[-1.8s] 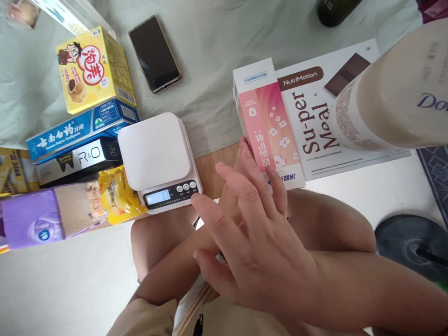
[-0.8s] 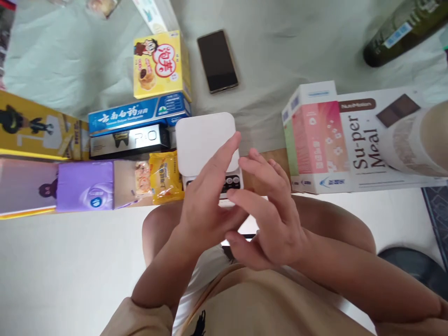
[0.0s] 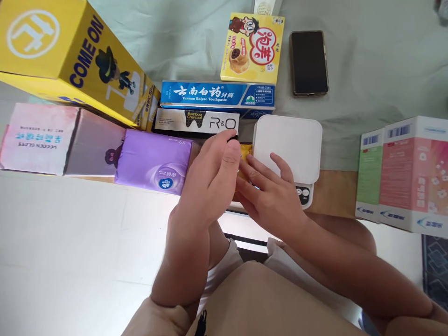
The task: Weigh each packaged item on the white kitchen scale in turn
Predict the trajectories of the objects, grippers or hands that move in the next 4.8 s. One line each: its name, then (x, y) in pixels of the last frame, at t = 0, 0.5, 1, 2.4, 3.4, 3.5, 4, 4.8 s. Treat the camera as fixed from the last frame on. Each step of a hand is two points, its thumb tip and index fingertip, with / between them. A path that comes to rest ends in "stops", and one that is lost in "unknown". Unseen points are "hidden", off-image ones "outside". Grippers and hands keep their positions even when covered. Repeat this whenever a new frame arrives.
yellow soap packet: (243, 163) (251, 163) (293, 149) (300, 151) (299, 148) (304, 149) (376, 165) (337, 167)
left hand: (234, 135)/(236, 129) (242, 144)/(242, 129) (291, 168)/(293, 156) (285, 169)/(299, 161) (308, 169)/(298, 148) (314, 173)/(301, 149) (400, 214)/(364, 170) (320, 164)/(299, 133)
right hand: (237, 184)/(228, 174) (270, 181)/(257, 171) (291, 180)/(291, 169) (308, 177)/(305, 159) (297, 182)/(292, 152) (296, 184)/(292, 153) (347, 206)/(371, 165) (317, 193)/(333, 164)

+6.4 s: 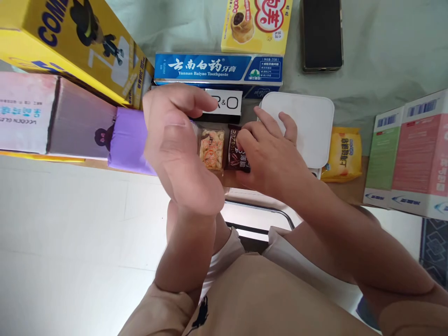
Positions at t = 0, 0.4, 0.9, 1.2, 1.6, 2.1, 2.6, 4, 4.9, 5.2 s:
brown cocoa wafer packet: (239, 149) (239, 150) (238, 150) (239, 151) (241, 146) (302, 140) (327, 127) (331, 119) (374, 148) (369, 149)
left hand: (165, 107)/(225, 115) (179, 106)/(231, 117) (196, 101)/(231, 116) (197, 103)/(226, 125) (205, 99)/(232, 122) (299, 130)/(301, 143) (293, 127)/(296, 136) (322, 143)/(346, 120) (371, 158)/(380, 150) (348, 126)/(361, 123)
right hand: (236, 167)/(235, 147) (235, 166)/(238, 149) (225, 169)/(235, 151) (225, 172)/(237, 153) (231, 171)/(240, 148) (290, 162)/(293, 140) (372, 148)/(368, 131) (420, 256)/(412, 264) outside/(442, 283) (383, 226)/(388, 237)

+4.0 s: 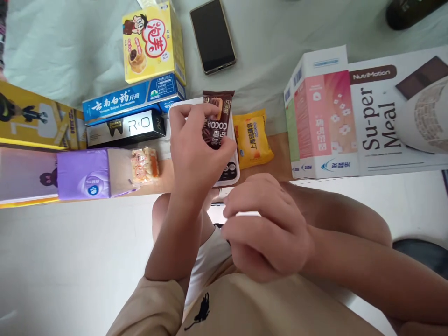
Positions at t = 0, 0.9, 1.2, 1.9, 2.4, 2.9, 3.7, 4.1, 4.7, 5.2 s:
brown cocoa wafer packet: (216, 118) (281, 128) (277, 130) stops
clear-wrapped pastry snack: (145, 165) (145, 165) (144, 167) (143, 172) (174, 152) (183, 134) (185, 136) (196, 124) (285, 117) (295, 120)
left hand: (221, 139)/(223, 116) (273, 140)/(280, 130) (191, 129)/(199, 123) (59, 153)/(70, 161) (93, 148)/(107, 158) (157, 144)/(167, 143) (182, 157)/(183, 142) (204, 159)/(201, 132) (278, 146)/(285, 123) (274, 137)/(276, 118)
right hand: (238, 230)/(222, 238) (270, 236)/(257, 251) (226, 209)/(214, 219) (149, 175)/(139, 167) (186, 172)/(170, 148) (226, 169)/(206, 139) (218, 170)/(204, 139) (211, 175)/(200, 135) unknown

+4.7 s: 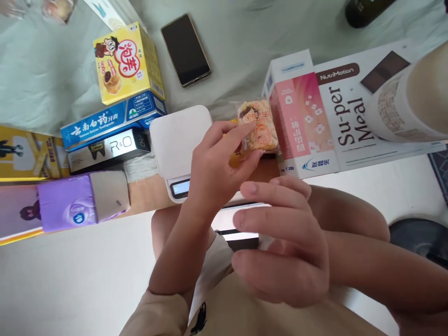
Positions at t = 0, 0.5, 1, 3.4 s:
purple tissue pack: (68, 203) (68, 203) (68, 203) (194, 126)
left hand: (258, 153)/(261, 131) (253, 145)/(252, 127) (14, 193)/(48, 192) (70, 183)/(125, 152)

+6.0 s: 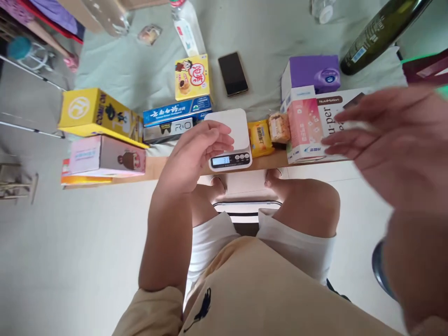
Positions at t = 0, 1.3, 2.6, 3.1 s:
black and white R&O toothpaste box: (169, 130) (164, 132) (221, 134) (224, 134)
left hand: (225, 123)/(227, 132) (148, 158)/(163, 164) (187, 143)/(201, 137) (174, 170)/(184, 161)
right hand: (367, 153)/(379, 115) (182, 139)/(176, 129) (247, 141)/(233, 134) (263, 176)/(255, 161)

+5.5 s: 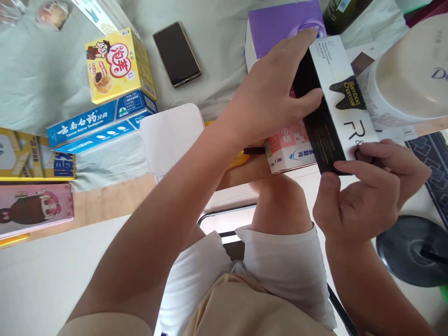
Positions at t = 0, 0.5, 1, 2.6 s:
black and white R&O toothpaste box: (339, 103) (340, 97) (352, 99) (352, 99)
blue Yunnan Baiyao toothpaste box: (98, 121) (98, 121) (98, 121) (140, 145)
right hand: (321, 175)/(330, 165) (325, 169)/(336, 155) (275, 230)/(281, 225) (197, 151)/(201, 120)

